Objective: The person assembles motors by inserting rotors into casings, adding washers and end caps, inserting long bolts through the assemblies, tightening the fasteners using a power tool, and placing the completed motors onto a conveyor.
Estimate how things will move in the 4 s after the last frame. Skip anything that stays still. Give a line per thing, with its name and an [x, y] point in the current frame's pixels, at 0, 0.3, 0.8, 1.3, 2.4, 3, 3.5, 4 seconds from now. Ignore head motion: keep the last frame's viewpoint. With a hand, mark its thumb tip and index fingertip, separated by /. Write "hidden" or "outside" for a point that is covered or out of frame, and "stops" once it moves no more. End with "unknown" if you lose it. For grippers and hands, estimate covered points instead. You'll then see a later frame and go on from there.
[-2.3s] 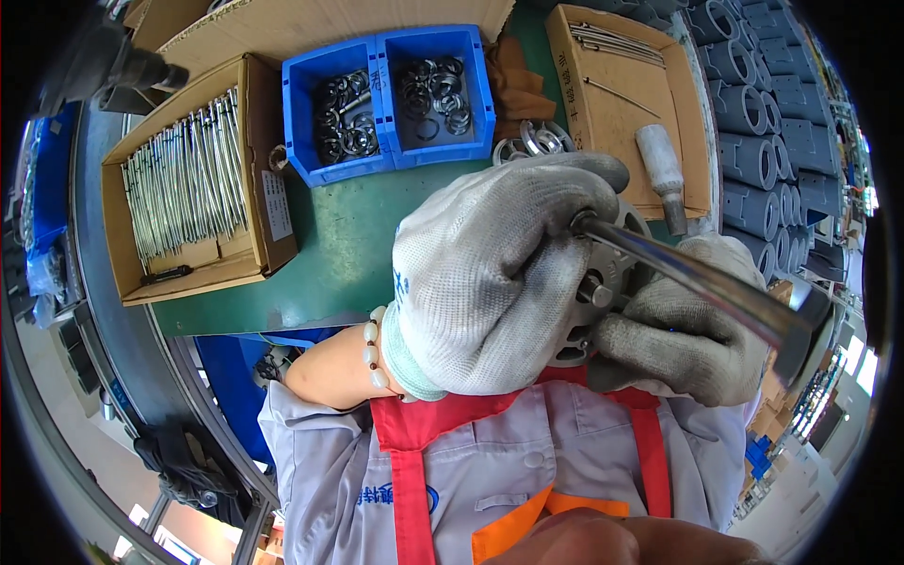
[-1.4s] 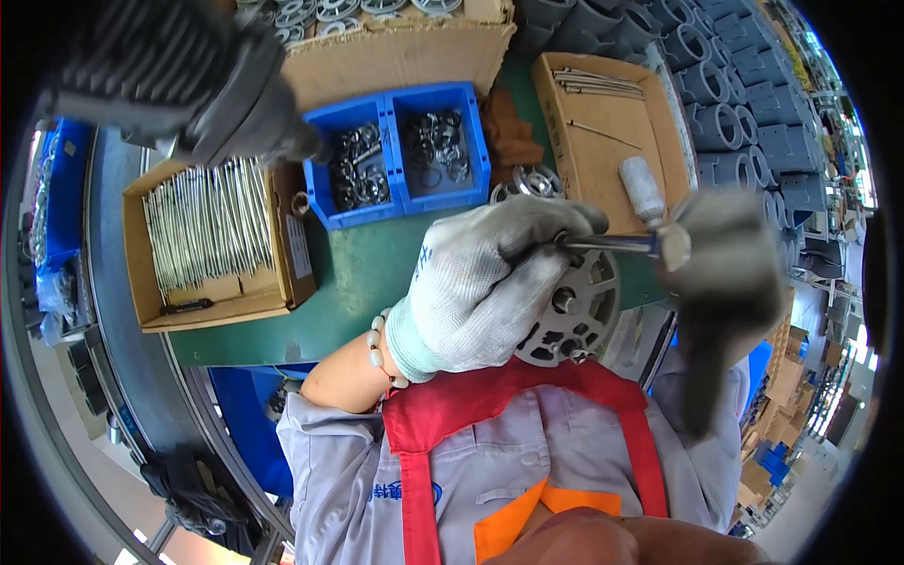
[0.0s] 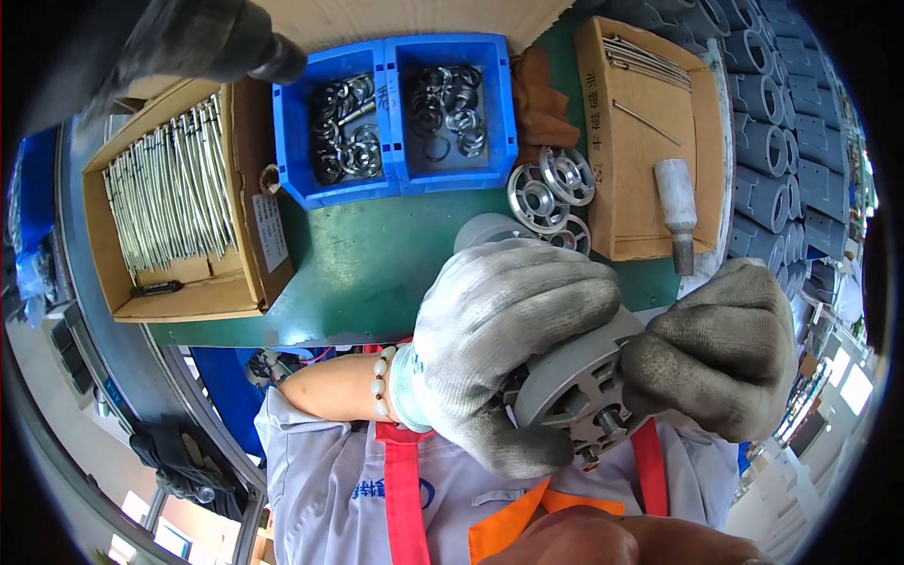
assembled gray motor with wires: [576, 381] [571, 368] [581, 312] [565, 278] [530, 288] [504, 261] hidden hidden
black pneumatic screwdriver: [177, 35] [177, 35] [177, 35] hidden outside hidden [141, 291] [75, 343]
left hand: [555, 419]/[604, 285] [540, 440]/[596, 276] [547, 326]/[583, 251] [523, 273]/[542, 199] [490, 306]/[510, 195] [466, 263]/[478, 203] [457, 283]/[451, 228] [445, 297]/[432, 247]
right hand: [612, 401]/[629, 365] [616, 381]/[629, 344] unknown

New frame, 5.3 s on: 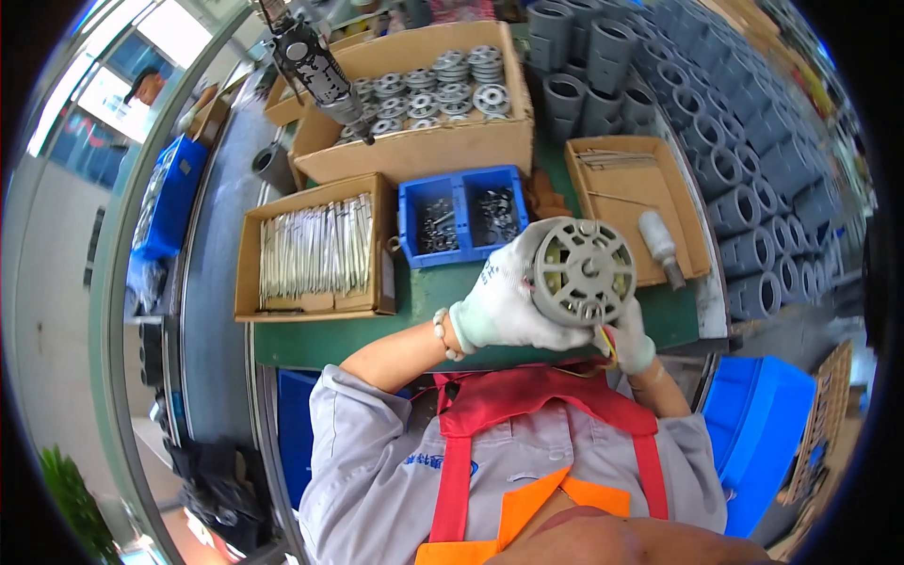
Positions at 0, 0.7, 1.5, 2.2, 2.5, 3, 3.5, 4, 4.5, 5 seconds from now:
assembled gray motor with wires: [582, 274] [240, 387] [229, 333] [216, 327] stops
black pneumatic screwdriver: [316, 71] [316, 71] [316, 71] [316, 71] [316, 71] [608, 67] [313, 81] stops
round silver end plate: hidden [559, 259] [559, 259] [559, 259] [559, 259] [559, 259] [559, 259] [537, 291] [560, 295] [560, 295]
left hand: [582, 337]/[572, 228] [290, 381]/[252, 352] [248, 337]/[222, 331] [210, 394]/[211, 400] [155, 355]/[149, 354] [237, 393]/[218, 396] [313, 302]/[308, 285] [445, 247]/[441, 239] [407, 212]/[406, 199] [495, 281]/[500, 266]
right hand: [584, 317]/[585, 266] [444, 364]/[432, 337] [578, 291]/[573, 277] [572, 292]/[567, 279] [561, 275]/[556, 261] [563, 97]/[558, 89] [527, 152]/[519, 142] [562, 311]/[544, 298] [756, 358]/[763, 336] [728, 478]/[727, 487]

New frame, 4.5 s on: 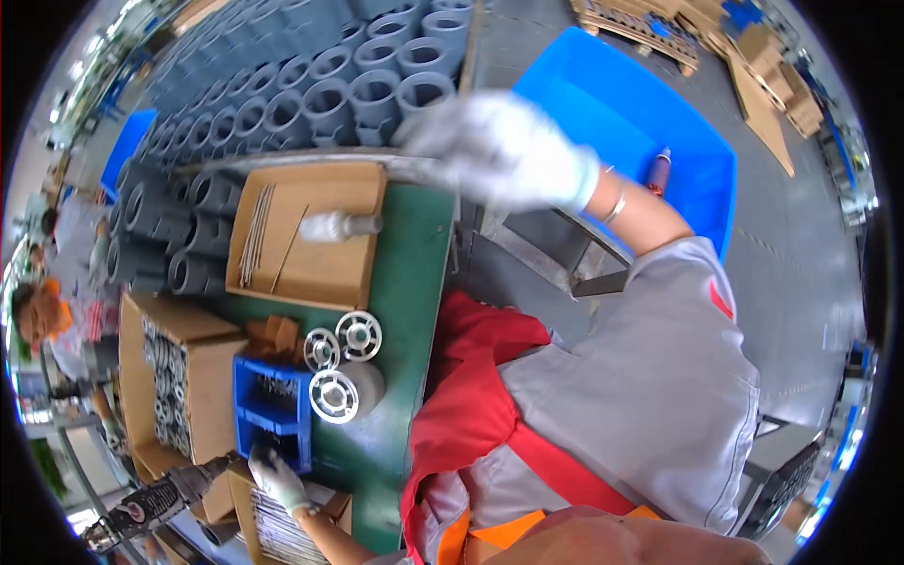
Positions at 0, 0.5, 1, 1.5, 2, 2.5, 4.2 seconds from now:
round silver end plate: [333, 395] [333, 395] [329, 405] [344, 401] [348, 404] [352, 408] [334, 397]
copper-wound rotor: [658, 175] [670, 147] [673, 140] [513, 135] [327, 403] [329, 392] [326, 403]
left hand: [268, 454]/[257, 450] [324, 425]/[311, 418] [365, 408]/[312, 385] [388, 381]/[324, 384] [384, 371]/[323, 388] [383, 373]/[321, 387] [395, 438]/[373, 435]
right hand: [455, 170]/[425, 156] [643, 151]/[653, 151] [669, 117]/[661, 123] [501, 118]/[470, 105] [353, 414]/[299, 394] [359, 406]/[305, 384] [406, 134]/[405, 105]

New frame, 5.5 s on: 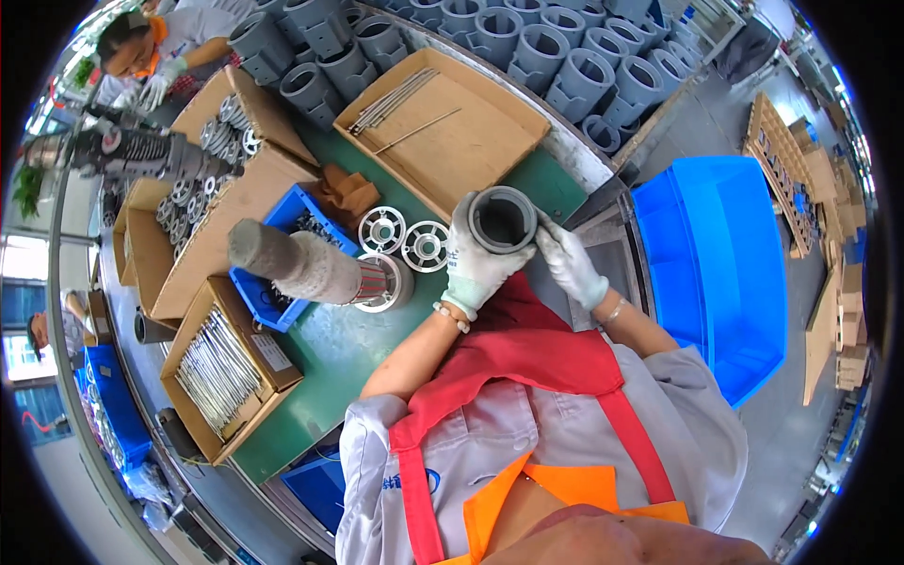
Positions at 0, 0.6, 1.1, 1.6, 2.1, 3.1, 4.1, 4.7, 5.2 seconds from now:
copper-wound rotor: [362, 281] [370, 276] hidden hidden hidden [324, 290] stops
white metal guide sleeve: [294, 261] [320, 264] [442, 168] stops
gray cylindrical motor casing: [501, 222] [204, 492] [233, 318] [302, 302] [337, 294] [367, 292] [370, 292] [362, 286] [362, 286]
left hand: [530, 257]/[473, 199] [316, 374]/[222, 254] [305, 388]/[205, 255] [357, 336]/[320, 270] [392, 332]/[341, 262] [398, 307]/[360, 273] [401, 313]/[358, 270] [354, 523]/[358, 527] [362, 522]/[366, 515]
right hand: [536, 235]/[529, 210] [360, 312]/[312, 215] [302, 268]/[232, 220] [289, 368]/[246, 330] [294, 299]/[252, 252] [405, 312]/[377, 232] [317, 240]/[306, 229] [323, 220]/[315, 216] [321, 220]/[318, 213]

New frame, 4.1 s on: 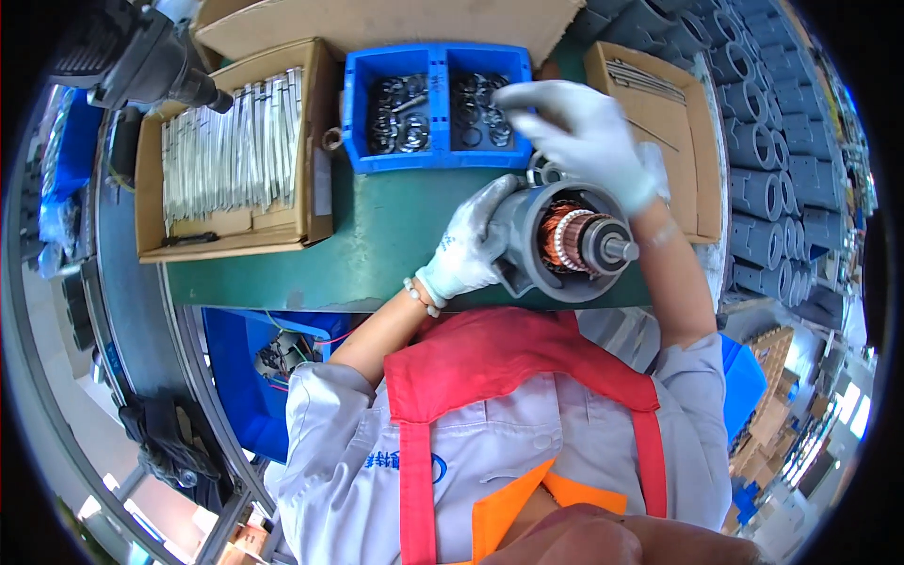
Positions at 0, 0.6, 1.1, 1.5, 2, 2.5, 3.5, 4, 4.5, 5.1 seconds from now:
gray cylindrical motor casing: [551, 240] [547, 226] [547, 226] [547, 226] [547, 226] [547, 226] [579, 247] [600, 264] [577, 263] [555, 261]
slotted end cap with wires: hidden hidden hidden [230, 317] [691, 385] [753, 366] [751, 240] [686, 273] [628, 267] [636, 262]
left hand: [529, 269]/[514, 184] [244, 381]/[243, 384] [247, 378]/[254, 372] [217, 380]/[222, 363] [487, 333]/[513, 351] [581, 373]/[586, 364] [579, 265]/[601, 196] [560, 277]/[541, 108] [567, 239]/[580, 187] [275, 130]/[251, 133]
right hand: [529, 126]/[520, 100] [504, 96]/[498, 83] [521, 101]/[520, 90] [630, 184]/[626, 159] [573, 415]/[738, 369] [643, 378]/[779, 236] [655, 258]/[736, 156] [602, 305]/[639, 188] [581, 296]/[606, 190] [590, 306]/[616, 181]

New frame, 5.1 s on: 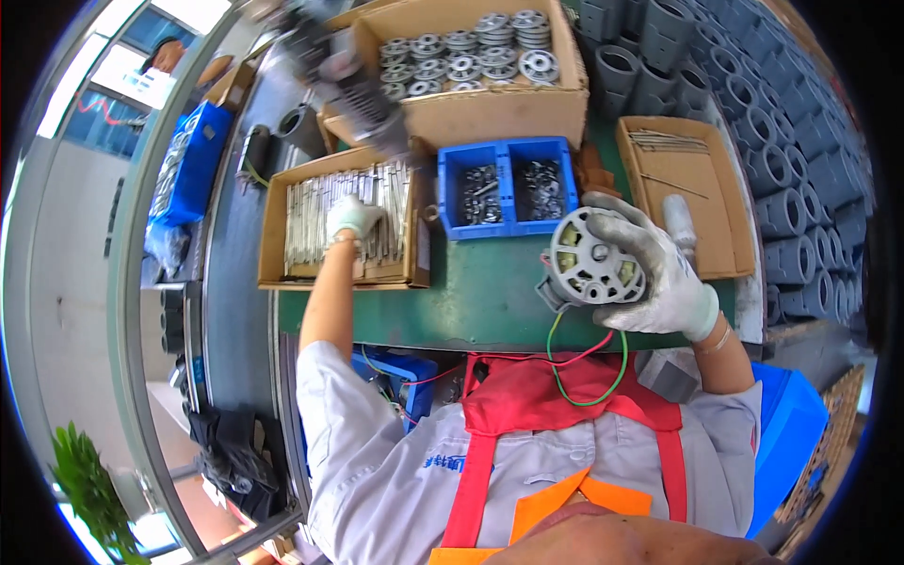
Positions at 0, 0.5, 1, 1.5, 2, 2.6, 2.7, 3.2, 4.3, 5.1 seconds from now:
slotted end cap with wires: [599, 256] [598, 251] [598, 251] [598, 251] [598, 251] [601, 236] [599, 237] [602, 240] [597, 274] [598, 276]
long steel bolt: hidden [323, 231] [528, 120] [619, 148] [645, 176] [664, 190] [660, 190] [666, 184] hidden hidden
long steel bolt: [675, 186] [643, 176] [708, 179] [701, 286] [642, 324] hidden hidden hidden hidden hidden
left hand: [377, 210]/[357, 211] [332, 236]/[326, 215] [550, 165]/[561, 132] [598, 203]/[605, 183] [585, 218]/[603, 208] [583, 225]/[603, 204] [584, 224]/[603, 202] [589, 224]/[602, 200] [599, 325]/[588, 208] [584, 340]/[592, 213]
right hand: [605, 317]/[598, 217] [655, 175]/[652, 170] [730, 168]/[727, 160] [742, 281]/[737, 271] [635, 323]/[619, 294] [631, 330]/[614, 298] [633, 331]/[614, 294] [628, 334]/[615, 295] [603, 267]/[596, 210] [603, 267]/[591, 213]

